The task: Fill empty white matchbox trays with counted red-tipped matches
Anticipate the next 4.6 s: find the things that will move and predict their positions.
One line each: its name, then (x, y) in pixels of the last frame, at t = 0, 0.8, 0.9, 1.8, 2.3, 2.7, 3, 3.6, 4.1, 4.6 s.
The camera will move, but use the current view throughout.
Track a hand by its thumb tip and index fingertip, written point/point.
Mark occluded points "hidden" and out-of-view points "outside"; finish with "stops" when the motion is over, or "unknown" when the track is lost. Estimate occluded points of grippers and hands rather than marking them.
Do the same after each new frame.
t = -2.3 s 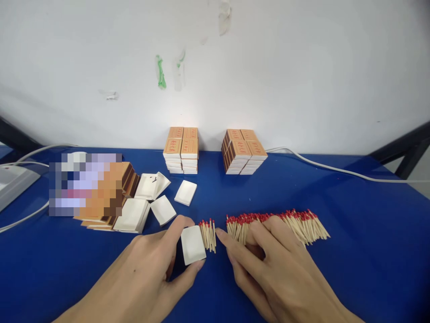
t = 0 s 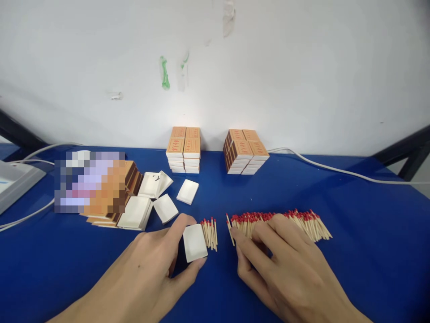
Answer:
red-tipped match: (230, 230) (216, 232) (216, 232) (216, 232) (216, 232) (216, 232) hidden hidden hidden hidden
red-tipped match: hidden (228, 223) (226, 221) (227, 225) (228, 229) (224, 235) (218, 242) hidden hidden hidden
red-tipped match: hidden hidden hidden hidden hidden (228, 225) (225, 233) (223, 234) (223, 237) (219, 238)
right hand: (243, 241)/(235, 238) (234, 249)/(220, 227) (238, 245)/(227, 229) (241, 242)/(236, 249) (245, 240)/(236, 239) (240, 247)/(234, 250) (234, 252)/(223, 243) (235, 251)/(221, 235) (237, 247)/(227, 242) (240, 245)/(233, 247)

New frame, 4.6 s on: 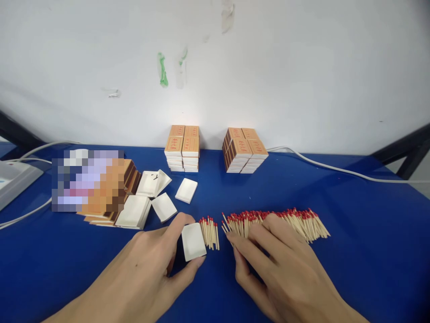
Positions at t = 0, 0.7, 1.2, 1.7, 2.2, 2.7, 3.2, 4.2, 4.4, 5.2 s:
red-tipped match: hidden (226, 223) (226, 223) (226, 226) (227, 228) (228, 228) (223, 229) (216, 234) stops
right hand: (238, 244)/(231, 246) (234, 247)/(222, 233) (236, 244)/(224, 236) (240, 240)/(233, 245) (240, 237)/(233, 236) (239, 237)/(230, 227) (238, 246)/(225, 235) (239, 242)/(226, 225) (239, 239)/(227, 223) (238, 239)/(227, 231)

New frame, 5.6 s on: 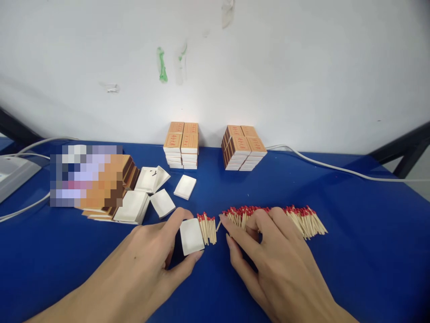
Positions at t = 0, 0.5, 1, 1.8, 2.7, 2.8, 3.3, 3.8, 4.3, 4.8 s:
red-tipped match: (219, 224) (219, 228) (215, 235) (213, 233) (213, 233) (213, 233) (213, 233) hidden hidden hidden
red-tipped match: hidden hidden hidden (228, 233) (228, 232) (228, 231) (222, 229) (215, 231) stops
red-tipped match: hidden hidden hidden hidden (228, 226) (228, 226) (224, 225) stops
right hand: (234, 232)/(221, 216) (234, 239)/(222, 235) (230, 247)/(218, 242) (232, 249)/(223, 254) (237, 238)/(236, 253) (236, 236)/(237, 250) (235, 233)/(234, 248) (230, 242)/(219, 239) (234, 229)/(220, 222) (236, 231)/(224, 235)

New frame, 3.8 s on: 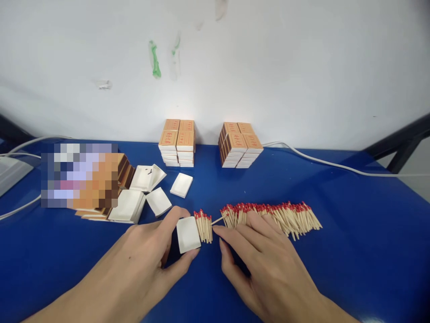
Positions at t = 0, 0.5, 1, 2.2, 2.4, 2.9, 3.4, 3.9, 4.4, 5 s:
red-tipped match: hidden hidden hidden hidden hidden hidden hidden hidden (226, 221) (215, 224)
right hand: (226, 239)/(215, 237) (230, 226)/(216, 219) (232, 229)/(220, 232) (227, 228)/(225, 237) (228, 227)/(225, 234) (227, 229)/(223, 237) (226, 230)/(221, 237) (227, 234)/(220, 233) (236, 222)/(228, 219) (231, 227)/(224, 221)

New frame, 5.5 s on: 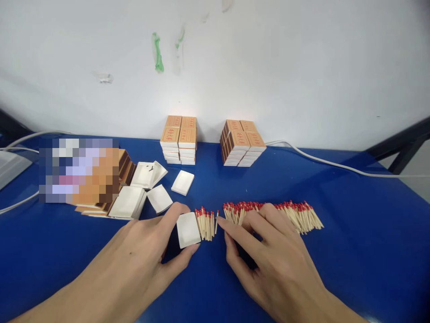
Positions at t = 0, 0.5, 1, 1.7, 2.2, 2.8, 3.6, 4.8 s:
red-tipped match: hidden (227, 219) (222, 219) (217, 220) (217, 220) (217, 220) (217, 220) hidden
red-tipped match: hidden hidden hidden (228, 214) (223, 221) stops
red-tipped match: hidden hidden hidden hidden hidden hidden (226, 207) (217, 210)
right hand: (231, 229)/(221, 222) (237, 223)/(231, 223) (233, 224)/(225, 217) (239, 221)/(233, 222) (237, 223)/(229, 220) (236, 224)/(228, 219) (236, 226)/(227, 222) (233, 227)/(223, 218)

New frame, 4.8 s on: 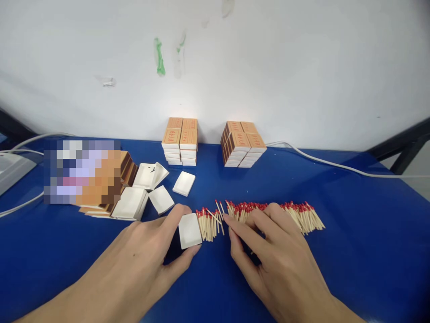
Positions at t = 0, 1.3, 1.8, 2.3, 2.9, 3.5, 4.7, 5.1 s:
red-tipped match: (219, 211) (218, 217) (220, 210) (220, 202) (214, 217) (220, 210) hidden hidden
right hand: (235, 228)/(225, 219) (224, 212)/(213, 211) (231, 206)/(227, 208) (223, 195)/(226, 205) (215, 208)/(218, 219) (228, 206)/(226, 216) (238, 209)/(236, 217) (240, 207)/(237, 216)

